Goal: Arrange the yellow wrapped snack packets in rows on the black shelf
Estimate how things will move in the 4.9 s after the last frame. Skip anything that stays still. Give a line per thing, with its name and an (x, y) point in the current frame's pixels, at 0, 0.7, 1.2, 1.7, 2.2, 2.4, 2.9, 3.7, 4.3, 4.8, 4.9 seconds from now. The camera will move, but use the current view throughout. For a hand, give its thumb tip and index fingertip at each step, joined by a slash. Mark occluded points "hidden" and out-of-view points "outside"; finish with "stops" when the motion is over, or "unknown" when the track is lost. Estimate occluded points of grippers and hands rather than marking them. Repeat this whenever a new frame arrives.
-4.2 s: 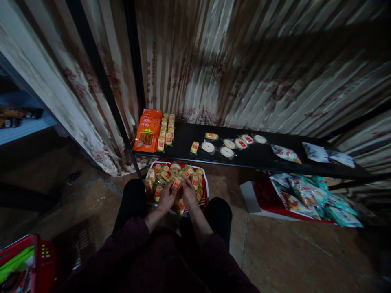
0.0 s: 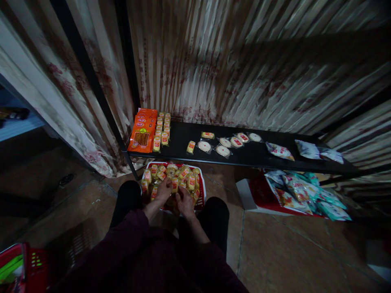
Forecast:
yellow wrapped snack packet with red label: (175, 186) (174, 181) (174, 181) (174, 181) (174, 181) (174, 181) (174, 181) (174, 181) (175, 174) stops
left hand: (172, 187)/(172, 179) (173, 196)/(169, 186) (174, 204)/(174, 187) (174, 207)/(177, 189) (179, 214)/(182, 198) (178, 214)/(182, 200) (178, 211)/(181, 197) (172, 197)/(174, 186) (173, 180)/(171, 176) (168, 182)/(171, 182) (169, 182)/(171, 182)
right hand: (177, 193)/(177, 186) (182, 190)/(185, 183) (181, 191)/(186, 183) (182, 190)/(186, 182) (185, 194)/(187, 186) (184, 196)/(185, 187) (186, 194)/(188, 185) (185, 191)/(187, 183) (181, 186)/(180, 180) (180, 182)/(179, 176) (181, 181)/(180, 175)

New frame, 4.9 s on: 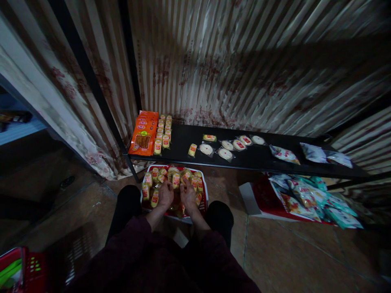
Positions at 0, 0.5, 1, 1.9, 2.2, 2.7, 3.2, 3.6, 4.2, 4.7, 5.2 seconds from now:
yellow wrapped snack packet with red label: (176, 181) (177, 176) (179, 175) (177, 178) (177, 178) (180, 176) (178, 175) (181, 166) (174, 154) (168, 144) (166, 143)
left hand: (169, 186)/(172, 186) (172, 182)/(174, 183) (175, 181)/(176, 177) (175, 179)/(176, 178) (175, 178)/(178, 179) (180, 181)/(180, 182) (173, 181)/(175, 178) (178, 177)/(180, 171) (173, 165)/(175, 158) (169, 152)/(169, 146) (171, 152)/(170, 145)
right hand: (182, 185)/(181, 179) (181, 182)/(181, 176) (181, 182)/(182, 174) (181, 185)/(181, 175) (181, 185)/(181, 177) (183, 188)/(180, 180) (177, 183)/(179, 176) (183, 173)/(183, 168) (176, 159)/(176, 157) (170, 150)/(171, 146) (173, 152)/(171, 146)

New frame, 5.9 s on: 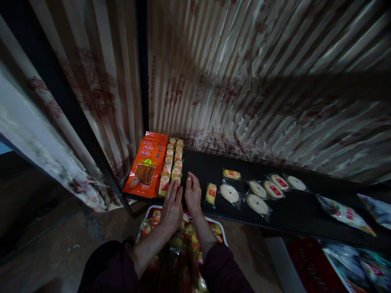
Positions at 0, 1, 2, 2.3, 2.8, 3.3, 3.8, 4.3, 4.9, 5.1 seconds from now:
yellow wrapped snack packet with red label: (175, 183) (176, 175) (176, 175) (176, 175) (173, 188) stops
yellow wrapped snack packet with red label: hidden hidden hidden hidden hidden (198, 277) (197, 276) (197, 266) (201, 269) (200, 271)
left hand: (177, 199)/(182, 188) (179, 194)/(181, 179) (178, 194)/(182, 178) (182, 194)/(182, 178) (190, 219)/(194, 204) (181, 278)/(182, 256) outside/(193, 268) (193, 290)/(194, 261) (198, 286)/(199, 264) (203, 285)/(198, 270)
right hand: (190, 178)/(188, 173) (190, 159)/(187, 155) (189, 147)/(184, 147) (194, 150)/(189, 148) (214, 182)/(204, 175) (214, 272)/(202, 251) (208, 292)/(202, 272) (205, 289)/(201, 266) outside/(205, 265) outside/(204, 272)

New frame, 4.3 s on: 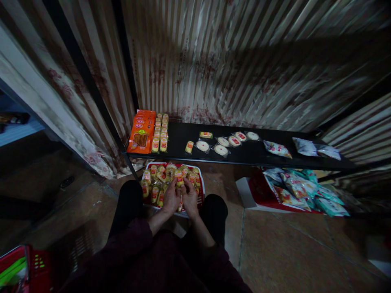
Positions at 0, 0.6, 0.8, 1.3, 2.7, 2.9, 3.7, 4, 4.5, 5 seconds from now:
left hand: (178, 189)/(178, 178) (178, 181)/(179, 174) (180, 179)/(178, 176) (178, 179)/(177, 177) (177, 181)/(178, 178) unknown

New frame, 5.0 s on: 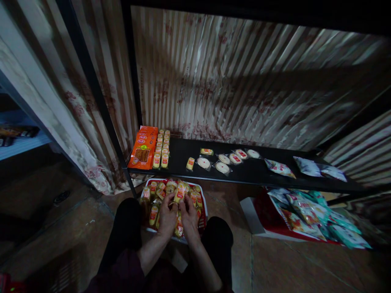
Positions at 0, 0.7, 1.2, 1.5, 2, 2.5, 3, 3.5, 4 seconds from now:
yellow wrapped snack packet with red label: (180, 193) (178, 191) (178, 189) (178, 186) (179, 172) (180, 159) (181, 145) (180, 139) (178, 135)
left hand: (177, 204)/(176, 195) (174, 199)/(174, 194) (173, 197)/(174, 193) (173, 193)/(174, 189) (171, 181)/(175, 176) (174, 169)/(177, 162) (179, 153)/(180, 149) (178, 142)/(180, 141) (179, 138)/(180, 136)
right hand: (181, 200)/(182, 193) (180, 197)/(180, 192) (180, 195)/(181, 191) (179, 191)/(180, 187) (179, 178)/(180, 173) (180, 163)/(182, 160) (182, 149)/(185, 145) (180, 142)/(181, 140) (180, 138)/(179, 136)

